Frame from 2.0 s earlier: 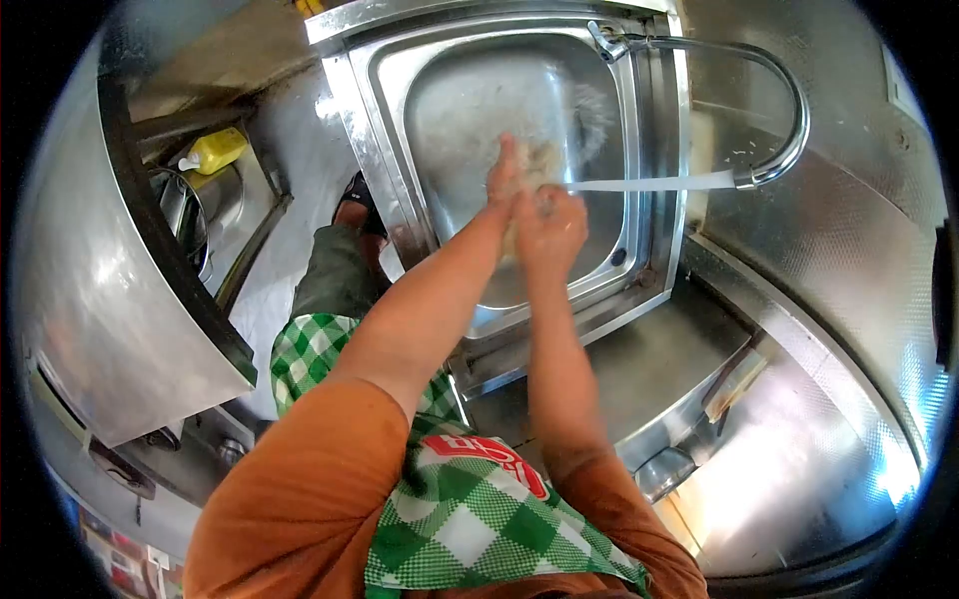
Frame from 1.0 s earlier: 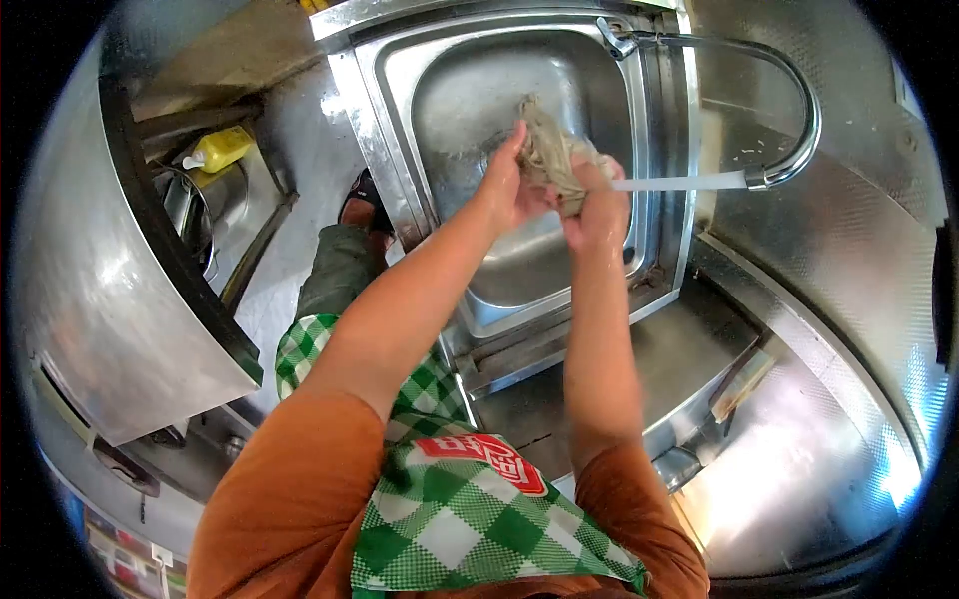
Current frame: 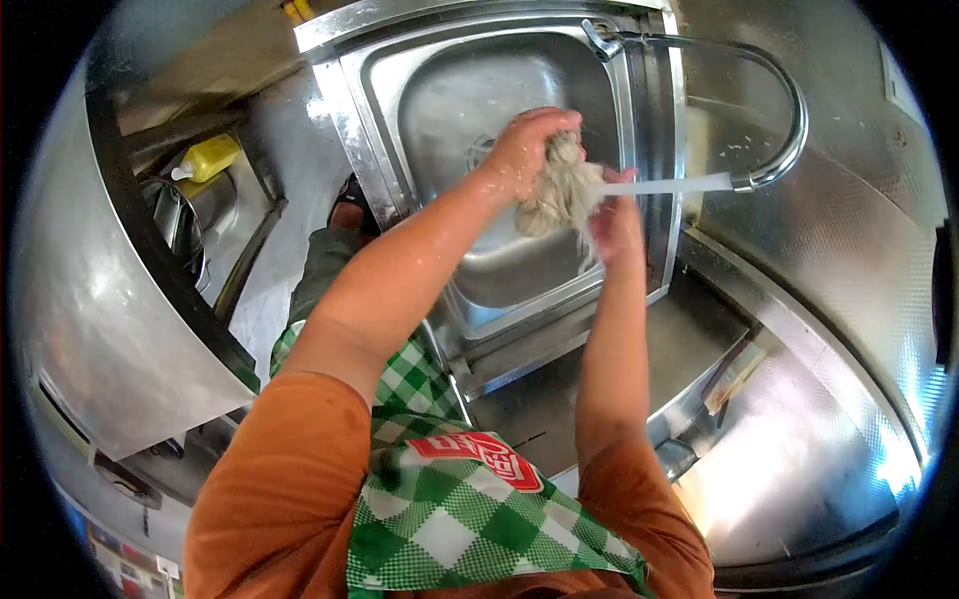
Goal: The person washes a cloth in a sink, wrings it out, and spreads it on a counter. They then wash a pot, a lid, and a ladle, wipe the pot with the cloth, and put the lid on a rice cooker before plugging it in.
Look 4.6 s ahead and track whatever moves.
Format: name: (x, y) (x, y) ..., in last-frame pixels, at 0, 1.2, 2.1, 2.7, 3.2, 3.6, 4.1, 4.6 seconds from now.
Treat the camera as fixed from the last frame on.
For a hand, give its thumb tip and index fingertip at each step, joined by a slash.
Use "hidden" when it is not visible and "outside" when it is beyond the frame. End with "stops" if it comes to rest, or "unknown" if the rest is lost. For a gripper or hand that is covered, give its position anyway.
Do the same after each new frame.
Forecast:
plain beige cloth: (557, 189) (612, 182) (566, 230) (586, 160) (684, 159) (597, 179) (519, 196) (487, 168)
beige cloth with black pattern: (557, 195) (613, 185) (564, 238) (587, 168) (699, 170) (698, 187) (663, 262) (656, 287)
left hand: (578, 126)/(576, 131) (632, 95)/(606, 49) (593, 214)/(591, 189) (603, 153)/(600, 144) (701, 195)/(703, 161) (761, 141)/(758, 102) (688, 211)/(708, 193) (506, 149)/(502, 134)
right hand: (637, 174)/(593, 171) (635, 190)/(602, 161) (550, 239)/(547, 224) (591, 217)/(611, 184) (562, 159)/(596, 124) (663, 219)/(694, 213) (661, 324)/(696, 242) (709, 297)/(714, 256)

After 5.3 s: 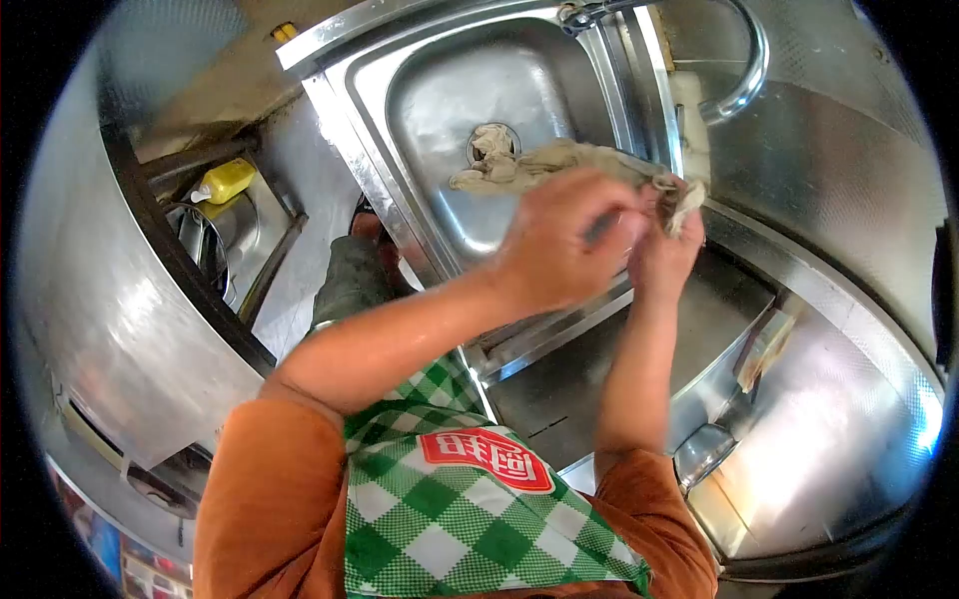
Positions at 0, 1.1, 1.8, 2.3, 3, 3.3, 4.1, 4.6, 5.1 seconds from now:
plain beige cloth: (562, 162) (520, 191) (566, 181) (581, 213) (538, 190) (598, 179) hidden hidden (496, 181)
beige cloth with black pattern: (629, 172) (534, 185) (575, 182) (581, 220) (538, 190) (598, 181) hidden hidden (499, 183)
left hand: (643, 231)/(637, 207) (591, 216)/(585, 168) (682, 277)/(684, 249) (631, 160)/(618, 153) (615, 246)/(608, 237) (626, 246)/(616, 233) (576, 206)/(571, 194) (551, 162)/(544, 160) (505, 135)/(486, 158)
right hand: (646, 203)/(665, 179) (624, 226)/(643, 200) (771, 318)/(699, 197) (571, 199)/(553, 190) (585, 208)/(532, 182) (646, 194)/(606, 157) (492, 225)/(493, 217) (470, 210)/(467, 194) (565, 16)/(547, 26)

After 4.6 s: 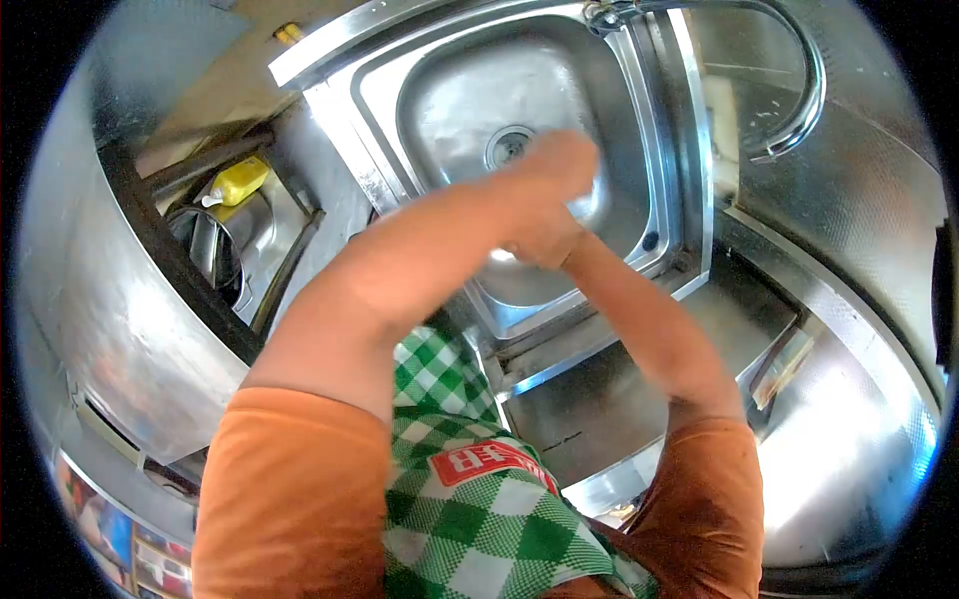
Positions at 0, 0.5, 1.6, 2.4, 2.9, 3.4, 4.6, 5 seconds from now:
plain beige cloth: hidden (515, 194) (573, 149) (602, 146) (623, 210) (600, 195) hidden hidden
beige cloth with black pattern: hidden (518, 199) (573, 153) (602, 153) (623, 210) (600, 195) hidden hidden
left hand: (574, 172)/(566, 169) (524, 148)/(504, 170) (597, 106)/(575, 99) (641, 82)/(625, 23) (633, 206)/(627, 193) (616, 293)/(620, 280) (616, 274)/(571, 258) (574, 275)/(574, 265)
right hand: (487, 228)/(483, 211) (589, 15)/(570, 25) (565, 176)/(588, 158) (625, 145)/(592, 130) (676, 196)/(605, 168) (656, 226)/(622, 194) (487, 286)/(492, 272) (468, 263)/(464, 245)

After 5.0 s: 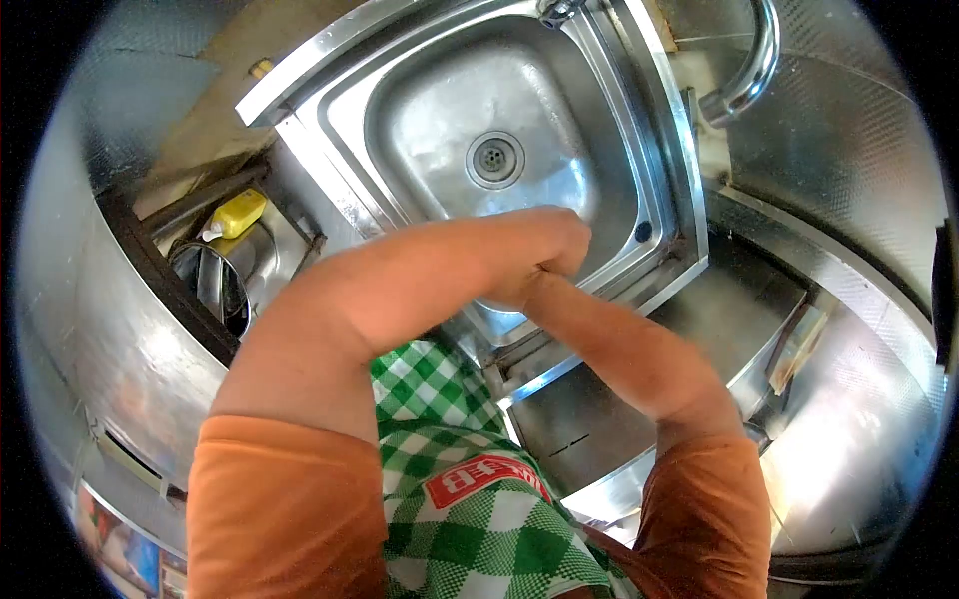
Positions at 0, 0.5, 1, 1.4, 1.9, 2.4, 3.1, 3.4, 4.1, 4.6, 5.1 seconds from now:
plain beige cloth: hidden hidden hidden hidden (361, 523) (276, 550) (281, 587) (234, 591) (142, 549) outside outside
beige cloth with black pattern: hidden hidden hidden hidden (381, 431) (268, 501) (273, 554) (263, 572) (240, 560) outside outside
left hand: (557, 275)/(557, 265) (568, 281)/(570, 275) (572, 331)/(576, 322) (589, 355)/(573, 341) (318, 550)/(314, 516) (280, 574)/(258, 574) (279, 595)/(259, 593) (267, 595)/(257, 597) (204, 533)/(189, 526) outside outside
right hand: (454, 274)/(450, 257) (489, 265)/(492, 246) (484, 310)/(492, 284) (457, 373)/(445, 351) (377, 515)/(373, 492) (264, 526)/(266, 507) (269, 586)/(262, 580) (188, 583)/(174, 568) unknown

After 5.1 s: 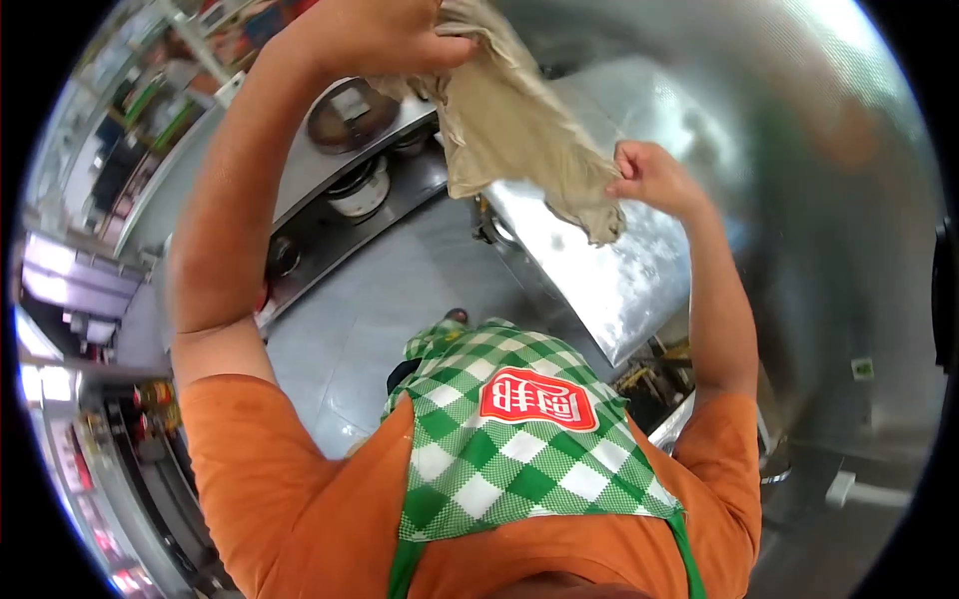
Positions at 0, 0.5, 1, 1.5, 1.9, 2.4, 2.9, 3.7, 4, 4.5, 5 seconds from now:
plain beige cloth: (517, 135) (532, 169) (558, 168) (535, 186) (519, 86) (526, 122) (509, 58) (560, 181) (562, 175) (585, 167) (571, 157)
beige cloth with black pattern: (672, 255) (672, 255) (672, 255) (672, 255) (672, 255) (672, 255) (672, 255) (672, 255) (672, 255) (672, 255) (635, 257)
left hand: (486, 36)/outside (376, 159)/(416, 97) (507, 167)/(504, 105) (423, 130)/(435, 110) (356, 55)/(352, 34) (357, 127)/(351, 115) (351, 145)/(339, 137) (542, 171)/(532, 145) (560, 150)/(550, 128) (610, 126)/(598, 103) (550, 212)/(549, 182)
right hand: (615, 186)/(628, 171) (628, 108)/(654, 112) (567, 125)/(591, 109) (622, 167)/(637, 136) (665, 91)/(669, 91) (648, 55)/(651, 56) (655, 35)/(654, 31) (614, 237)/(629, 223) (621, 225)/(630, 225) (672, 228)/(684, 217) (630, 288)/(639, 288)

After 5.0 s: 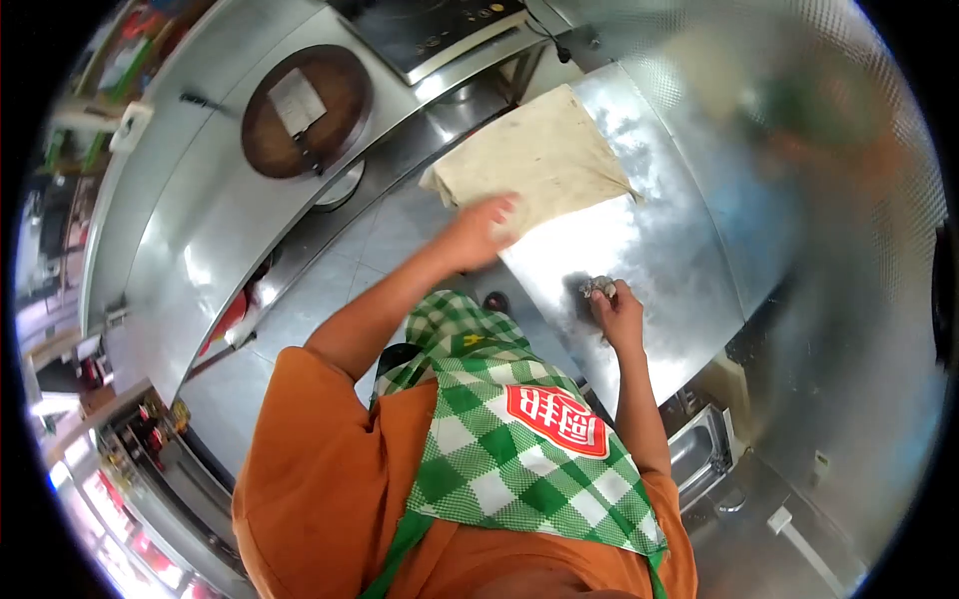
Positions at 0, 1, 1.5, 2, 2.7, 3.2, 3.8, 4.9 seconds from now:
beige cloth with black pattern: (601, 294) (628, 260) (654, 221) (674, 224) (632, 309) (616, 233) (594, 217) (701, 237)
left hand: (513, 232)/(512, 193) (560, 204)/(592, 192) (645, 150)/(663, 141) (672, 140)/(692, 139) (580, 270)/(582, 245) (652, 130)/(644, 121) (561, 246)/(570, 207) (406, 432)/(396, 425)
right hand: (595, 297)/(605, 296) (701, 249)/(731, 253) (735, 253)/(740, 250) (770, 290)/(778, 286) (721, 346)/(726, 345) (702, 281)/(700, 282) (606, 251)/(630, 224) (643, 288)/(627, 300)

